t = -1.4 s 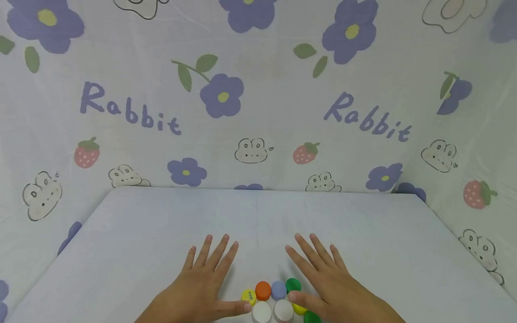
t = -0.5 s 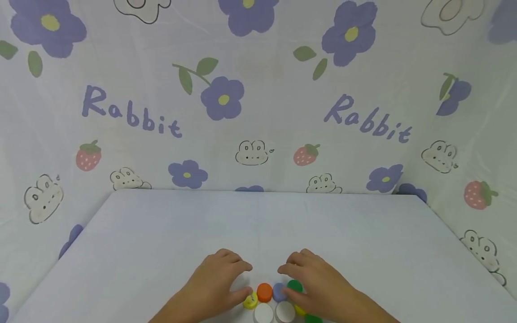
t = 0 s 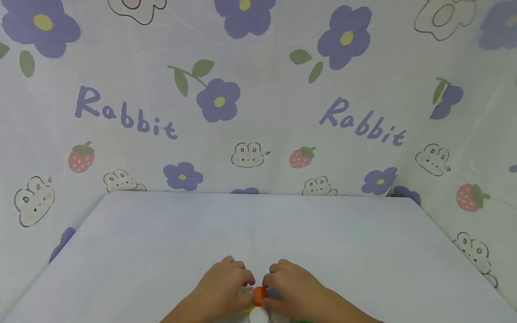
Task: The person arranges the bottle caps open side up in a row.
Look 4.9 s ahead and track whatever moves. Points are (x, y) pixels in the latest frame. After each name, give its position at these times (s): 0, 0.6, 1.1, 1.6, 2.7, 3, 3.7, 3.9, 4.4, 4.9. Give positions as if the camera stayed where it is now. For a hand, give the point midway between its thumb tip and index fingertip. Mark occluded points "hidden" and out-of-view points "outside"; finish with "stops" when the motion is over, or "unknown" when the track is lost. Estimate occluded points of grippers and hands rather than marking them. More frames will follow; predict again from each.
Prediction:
orange bottle cap: (260, 295) (261, 295) (262, 293) (260, 279) (256, 257) (258, 262) (250, 266) stops
left hand: (257, 279) (256, 286) (256, 287) (257, 273) (261, 255) (261, 258) (252, 259) (251, 260) (248, 256) (249, 256)
right hand: (268, 286) (266, 288) (268, 285) (261, 272) (261, 251) (262, 256) (257, 259) stops

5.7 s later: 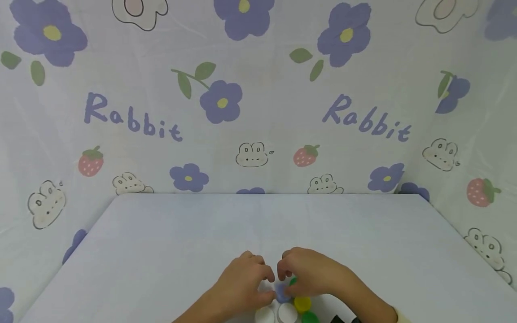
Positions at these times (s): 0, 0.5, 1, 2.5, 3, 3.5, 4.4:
light blue bottle cap: (283, 293) (283, 293) (283, 294) (274, 265) (270, 256) (271, 260) (267, 262)
left hand: (277, 277) (278, 283) (278, 285) (277, 255) (275, 246) (273, 252) (267, 254)
right hand: (287, 279) (288, 282) (289, 282) (278, 252) (276, 249) (278, 254) (275, 256)

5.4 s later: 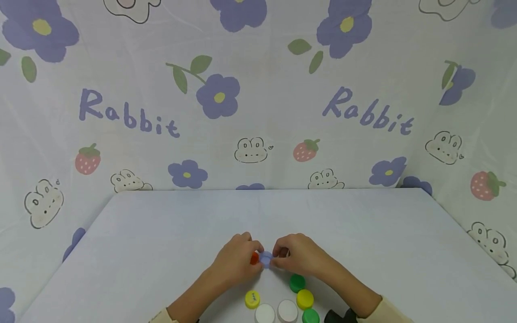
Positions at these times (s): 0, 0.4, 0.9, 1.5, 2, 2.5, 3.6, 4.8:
dark green bottle cap: (297, 283) (297, 283) (297, 283) (297, 283) (295, 282) (294, 276) (293, 253) (288, 250)
left hand: (266, 251) (271, 254) (284, 266) (292, 272) (290, 274) (291, 269) (294, 251) (289, 243)
right hand: (275, 253) (287, 255) (304, 266) (303, 273) (300, 273) (299, 269) (295, 248) (292, 243)

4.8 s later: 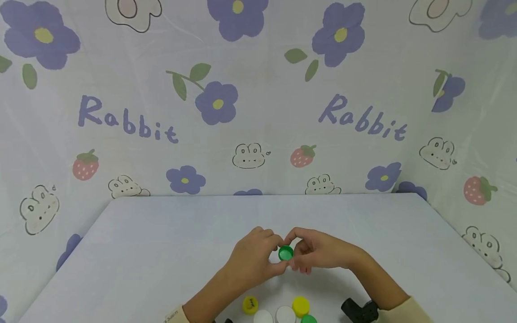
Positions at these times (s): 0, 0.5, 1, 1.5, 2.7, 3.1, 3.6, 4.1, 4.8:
dark green bottle cap: (286, 254) (282, 265) stops
plain yellow bottle cap: (301, 307) (301, 307) (301, 307) (301, 307) (301, 307) (300, 306) (300, 306) (301, 306) (297, 282)
left hand: (287, 248) (283, 257) (281, 257) (279, 255) (296, 288) (297, 292) (295, 294) (294, 295) (292, 276)
right hand: (289, 247) (289, 257) (284, 258) (284, 255) (307, 288) (308, 289) (306, 291) (307, 291) (301, 273)

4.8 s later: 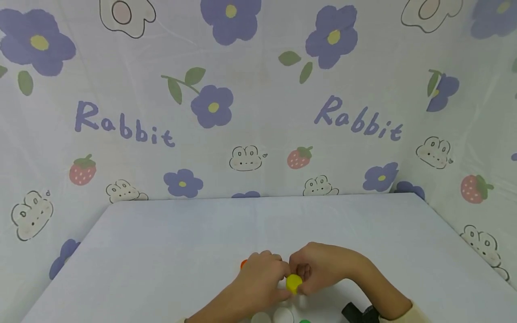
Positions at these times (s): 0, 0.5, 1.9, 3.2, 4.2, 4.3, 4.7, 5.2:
plain yellow bottle cap: (294, 284) (295, 266) (288, 254) (293, 267) stops
left hand: (290, 278) (295, 260) (290, 248) (291, 257) (288, 257) (287, 258) (293, 286) (294, 312)
right hand: (299, 274) (297, 258) (292, 250) (297, 260) (294, 257) (299, 260) (308, 290) (312, 309)

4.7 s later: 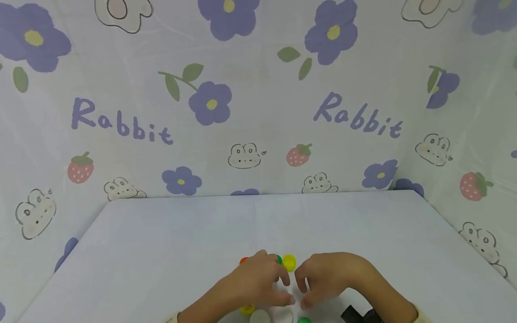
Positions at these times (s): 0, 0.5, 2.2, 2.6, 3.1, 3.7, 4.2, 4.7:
green bottle cap: (304, 320) (304, 320) (303, 316) (304, 292) (298, 265) (290, 254) (292, 244) (295, 247)
left hand: (292, 283) (292, 308) (299, 305) (299, 285) (295, 261) (293, 251) (292, 245) (295, 245)
right hand: (306, 287) (311, 306) (307, 308) (311, 284) (299, 262) (292, 244) (288, 230) (294, 244)

